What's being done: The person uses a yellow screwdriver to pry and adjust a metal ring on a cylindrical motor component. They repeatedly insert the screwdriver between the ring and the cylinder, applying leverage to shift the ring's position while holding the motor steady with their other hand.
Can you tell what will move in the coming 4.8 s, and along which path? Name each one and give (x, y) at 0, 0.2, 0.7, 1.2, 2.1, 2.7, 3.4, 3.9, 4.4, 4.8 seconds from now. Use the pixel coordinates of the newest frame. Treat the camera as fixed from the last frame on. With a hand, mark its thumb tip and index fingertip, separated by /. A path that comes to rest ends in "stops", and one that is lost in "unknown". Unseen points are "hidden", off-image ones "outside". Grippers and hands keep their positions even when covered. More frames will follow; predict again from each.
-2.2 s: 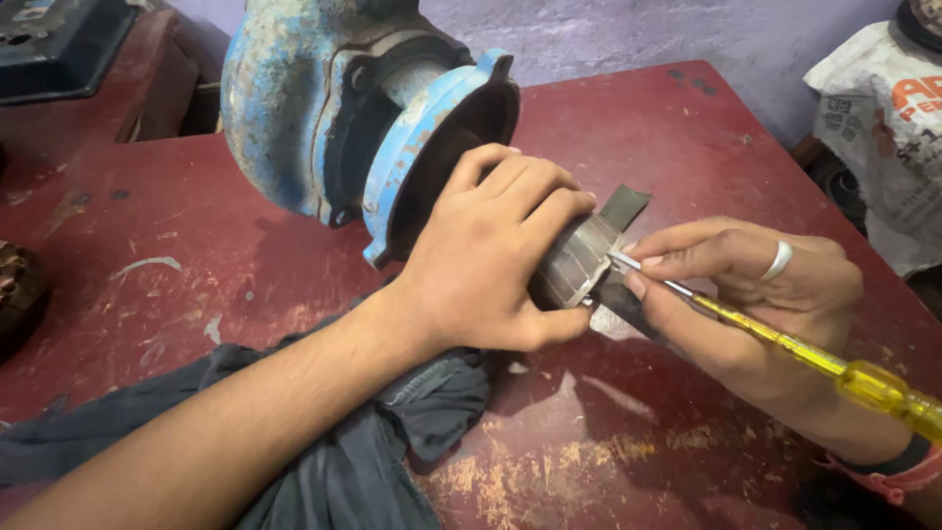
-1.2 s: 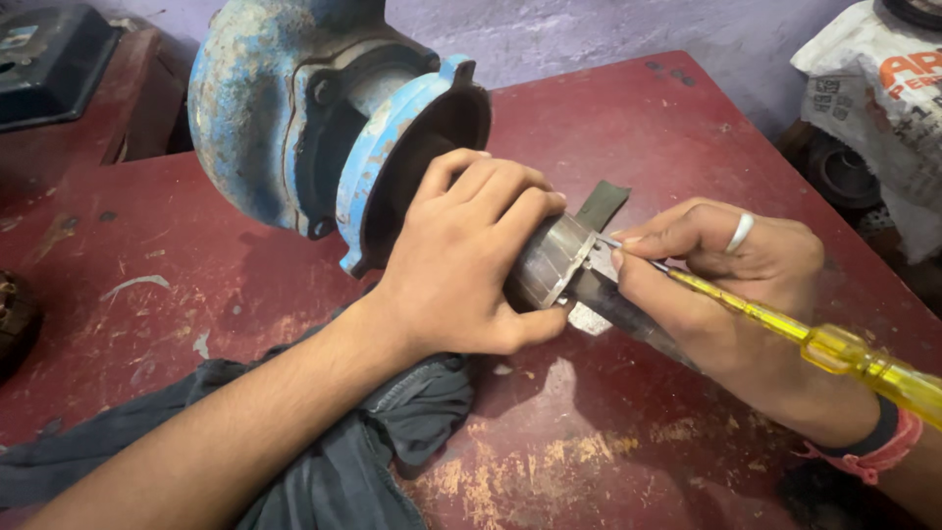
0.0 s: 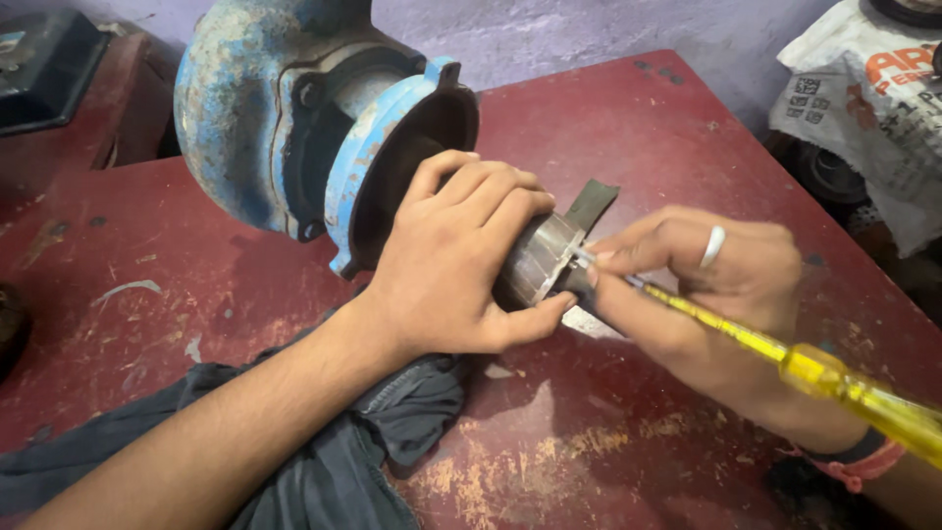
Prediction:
yellow screwdriver: (758, 342) (761, 322) (759, 324) (751, 374) (756, 332) (753, 360) (758, 338) (748, 370) (735, 390) (750, 360)
right hand: (602, 270)/(610, 265) (614, 254)/(612, 253) (611, 251)/(617, 249) (595, 282)/(595, 281) (610, 263)/(616, 261) (598, 282)/(603, 276) (603, 259)/(615, 259) (587, 283)/(596, 277) (589, 299)/(602, 303) (592, 270)/(603, 270)

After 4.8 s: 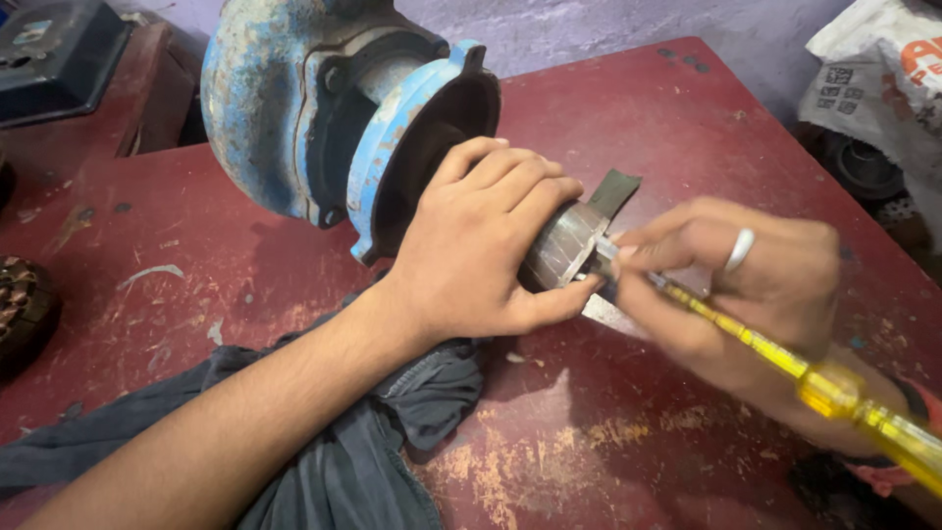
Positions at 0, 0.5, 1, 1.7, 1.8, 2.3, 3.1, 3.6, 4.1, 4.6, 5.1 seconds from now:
yellow screwdriver: (777, 356) (779, 343) (769, 363) (747, 410) (774, 359) (773, 362) (778, 358) (779, 350) (771, 355) (778, 319) (792, 306)
left hand: (590, 286)/(572, 188) (588, 286)/(570, 190) (588, 286)/(569, 188) (587, 290)/(570, 190) (592, 289)/(569, 191) (589, 293)/(576, 149) (591, 282)/(564, 179) (592, 281)/(564, 180) (591, 284)/(564, 180) (566, 308)/(578, 188) (561, 324)/(579, 194)
right hand: (614, 262)/(625, 263) (628, 261)/(636, 256) (612, 275)/(623, 271) (609, 300)/(626, 303) (619, 270)/(631, 269) (604, 276)/(611, 273) (612, 271)/(623, 272) (626, 264)/(631, 264) (630, 270)/(633, 260) (630, 258)/(631, 252) (638, 254)/(636, 247)

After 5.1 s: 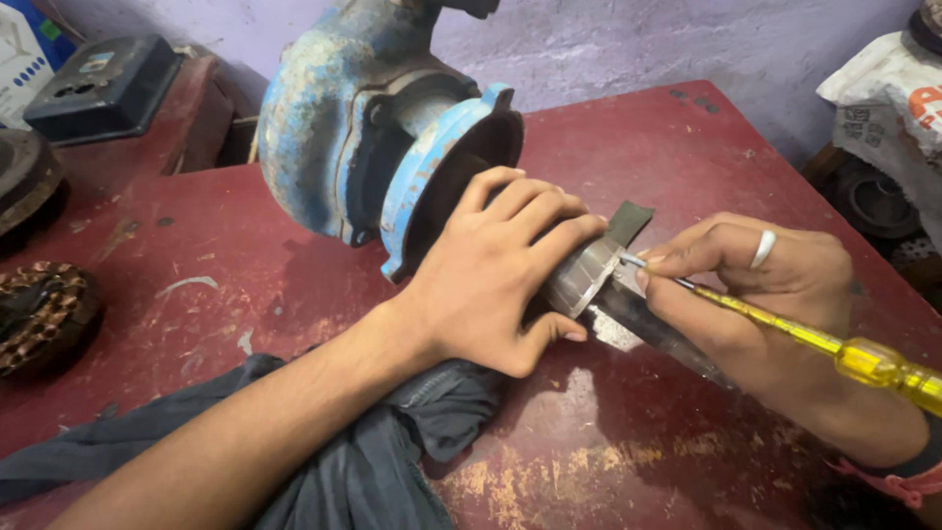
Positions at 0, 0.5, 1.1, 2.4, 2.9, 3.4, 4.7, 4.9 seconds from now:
yellow screwdriver: (798, 331) (793, 355) (783, 368) (798, 328) (791, 353) (780, 384) (789, 375) (792, 344)
left hand: (577, 342)/(596, 220) (573, 327)/(596, 221) (594, 308)/(583, 212) (606, 342)/(587, 213) (580, 326)/(587, 218) (590, 330)/(592, 206) (573, 325)/(590, 211) (572, 327)/(585, 213)
right hand: (650, 278)/(649, 271) (642, 286)/(652, 278) (632, 298)/(639, 291) (657, 270)/(655, 268) (642, 282)/(647, 284) (630, 307)/(633, 301) (640, 296)/(643, 292) (646, 277)/(648, 274)

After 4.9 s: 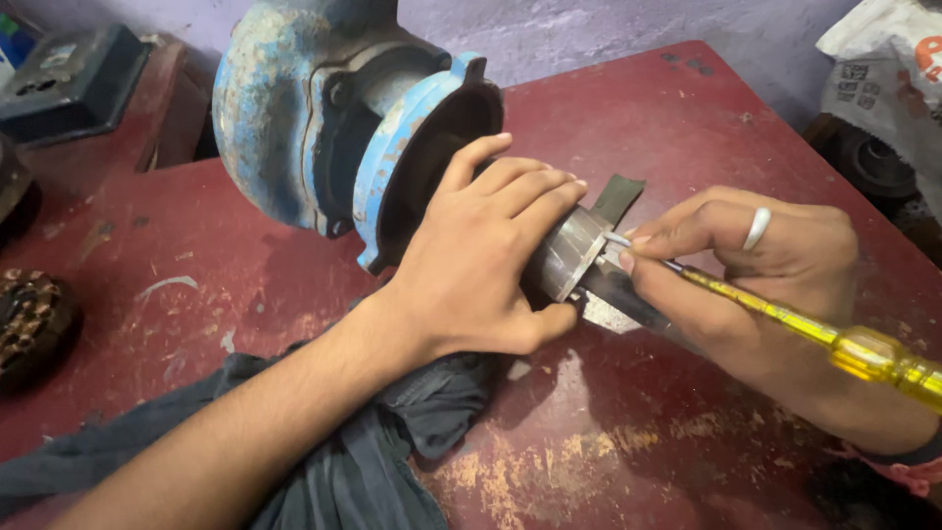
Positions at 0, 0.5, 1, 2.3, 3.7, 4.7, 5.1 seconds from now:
yellow screwdriver: (795, 321) (795, 349) (770, 384) (794, 330) (801, 313) (782, 366) (795, 324)
left hand: (562, 312)/(572, 190) (574, 309)/(562, 204) (576, 300)/(565, 217) (573, 291)/(570, 211) (573, 295)/(570, 211) (558, 290)/(571, 208) (560, 316)/(583, 197)
right hand: (638, 256)/(640, 252) (630, 273)/(636, 271) (618, 298)/(624, 293) (638, 259)/(642, 263) (641, 259)/(640, 254) (622, 281)/(629, 273) (632, 262)/(634, 258)

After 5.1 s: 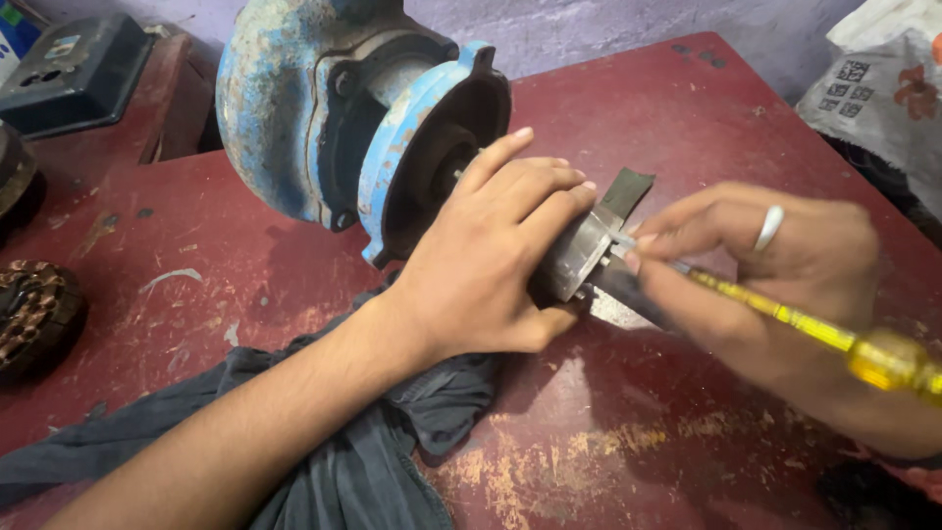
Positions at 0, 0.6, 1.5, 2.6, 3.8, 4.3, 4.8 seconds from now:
yellow screwdriver: (807, 324) (809, 316) (803, 350) (817, 211) (803, 332) (769, 393) (781, 366)
right hand: (639, 259)/(641, 255) (648, 252)/(647, 249) (642, 272)/(642, 262) (648, 248)/(645, 240) (628, 260)/(644, 263) (618, 298)/(627, 286) (622, 288)/(635, 275)

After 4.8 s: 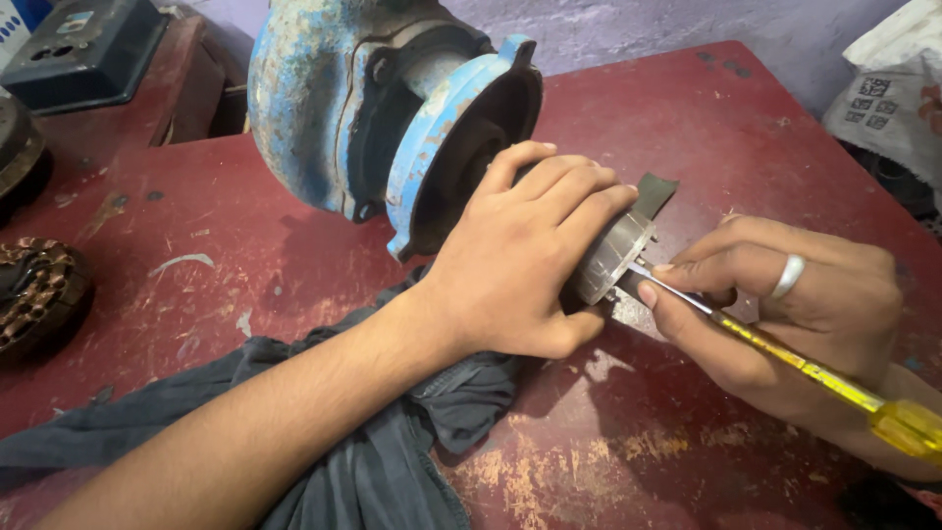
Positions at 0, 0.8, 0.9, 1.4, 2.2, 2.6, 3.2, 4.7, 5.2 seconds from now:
yellow screwdriver: (821, 375) (806, 405) (830, 356) (830, 365) (842, 349) (855, 292) (859, 289) (863, 291) (832, 349)
right hand: (656, 291)/(670, 278) (641, 314)/(651, 309) (668, 264)/(685, 265) (657, 270)/(679, 274) (659, 268)/(671, 268) (676, 246)/(684, 243) (675, 246)/(680, 242) (675, 242)/(680, 238) (666, 281)/(667, 275)

